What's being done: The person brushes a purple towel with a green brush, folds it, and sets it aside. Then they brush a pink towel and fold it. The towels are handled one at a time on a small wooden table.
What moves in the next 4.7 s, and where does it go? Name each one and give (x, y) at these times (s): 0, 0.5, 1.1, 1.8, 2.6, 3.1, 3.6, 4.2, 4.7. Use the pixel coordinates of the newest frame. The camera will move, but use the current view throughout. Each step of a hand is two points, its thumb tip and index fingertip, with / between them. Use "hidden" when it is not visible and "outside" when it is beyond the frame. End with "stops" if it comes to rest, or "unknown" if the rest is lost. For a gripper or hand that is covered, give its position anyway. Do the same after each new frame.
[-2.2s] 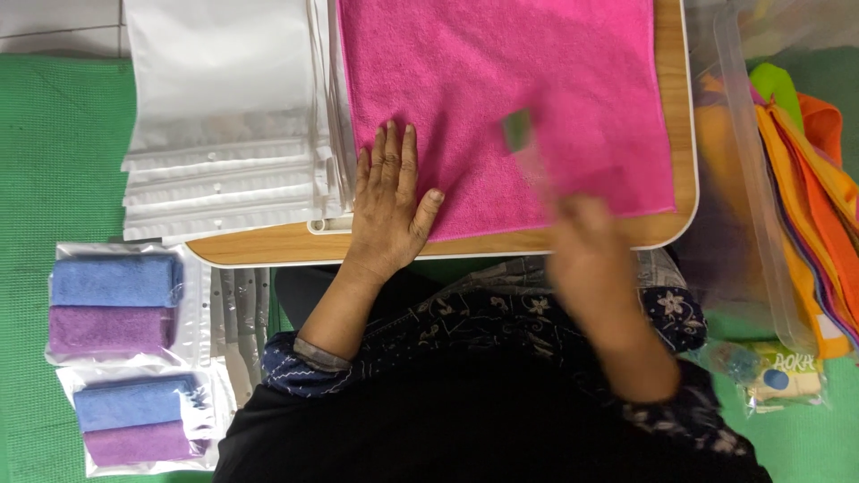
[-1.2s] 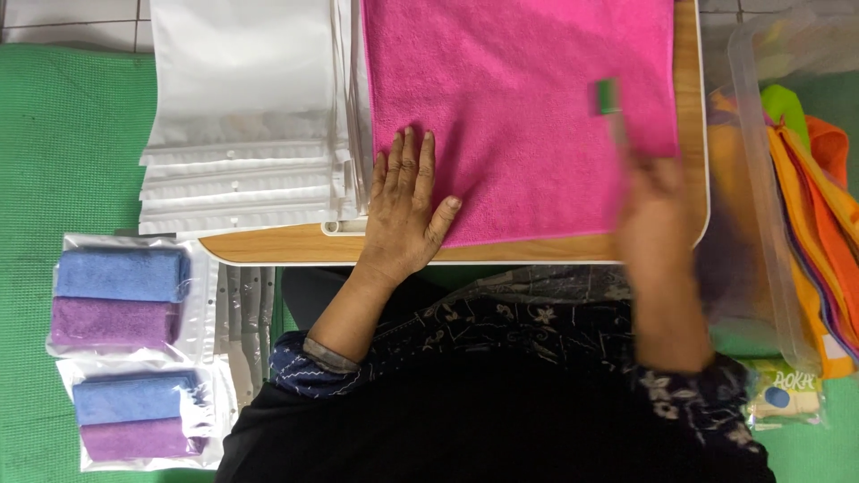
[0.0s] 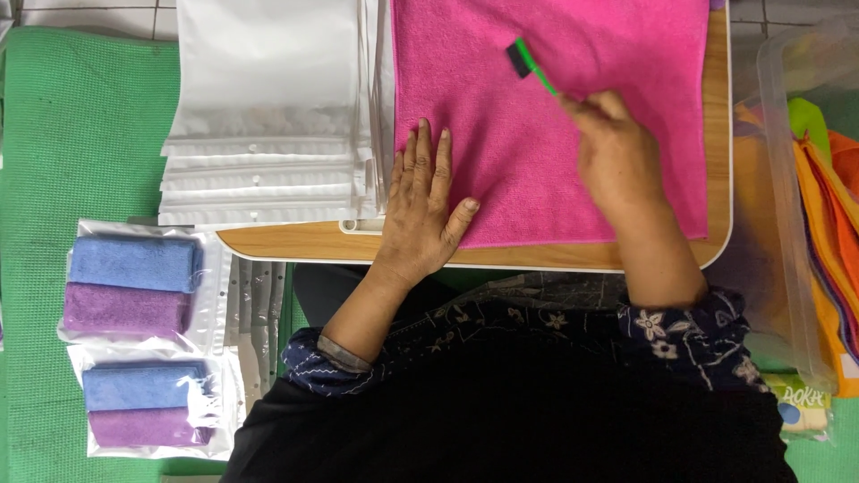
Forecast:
green brush: (545, 82) (494, 103) (627, 146) (585, 183) (556, 169) (488, 181) (662, 133) (704, 124) (638, 111)
pink towel: (550, 101) (550, 101) (550, 101) (557, 105) (550, 130) stops
left hand: (478, 199)/(446, 132) (478, 203)/(443, 134) (487, 206)/(457, 140) (494, 214)/(471, 146) (492, 161)/(465, 97) (489, 160)/(458, 95) stops
right hand: (575, 141)/(548, 109) (539, 153)/(505, 118) (642, 219)/(632, 173) (622, 240)/(606, 204) (582, 226)/(566, 186) (539, 228)/(520, 190) (653, 197)/(659, 160) (694, 184)/(692, 140) (632, 172)/(627, 125)

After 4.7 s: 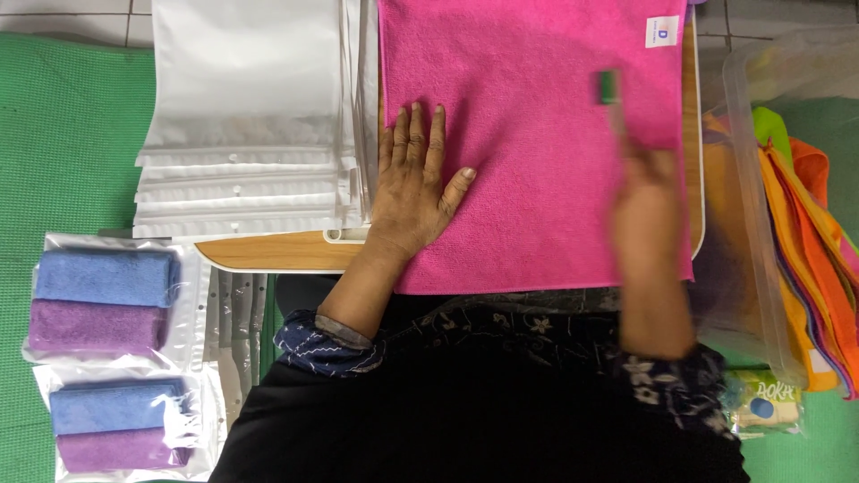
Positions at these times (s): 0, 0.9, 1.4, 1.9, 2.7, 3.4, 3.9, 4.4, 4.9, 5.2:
green brush: (619, 122) (664, 141) (594, 183) (641, 143) (664, 114) (582, 97) (530, 77) (451, 97) (508, 115) (636, 75)
pink towel: (536, 140) (536, 140) (542, 172) stops
left hand: (474, 170)/(441, 106) (482, 173)/(452, 111) (487, 208)/(460, 141) (481, 148)/(450, 85) (479, 149)/(445, 86) stops
right hand: (614, 180)/(609, 135) (664, 204)/(655, 165) (621, 241)/(605, 203) (654, 210)/(638, 150) (666, 180)/(657, 128) (602, 165)/(579, 114) (562, 142)/(528, 90) (506, 142)/(468, 100) (561, 167)/(523, 110) (647, 145)/(632, 74)

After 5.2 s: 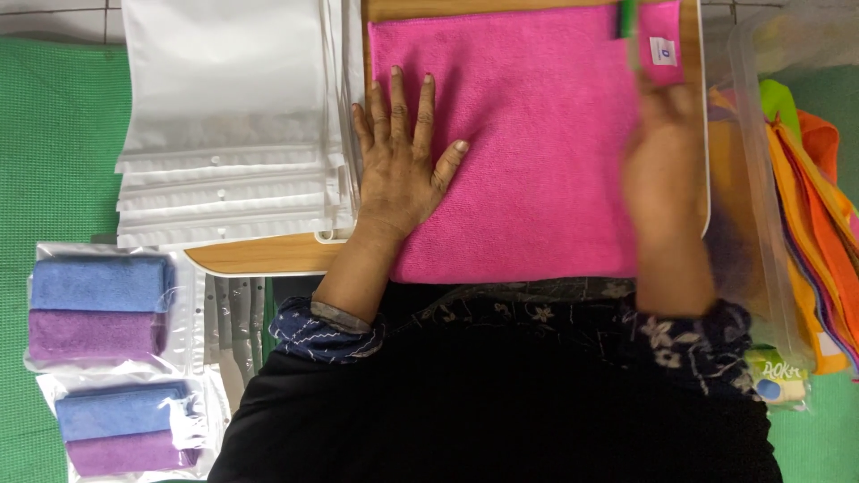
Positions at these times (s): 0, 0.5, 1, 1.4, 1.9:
green brush: (632, 54) (651, 86) (622, 153) (477, 215) (549, 190)
right hand: (645, 129)/(628, 53) (658, 160)/(645, 105) (644, 220)/(628, 172) (533, 264)/(507, 229) (587, 256)/(565, 210)

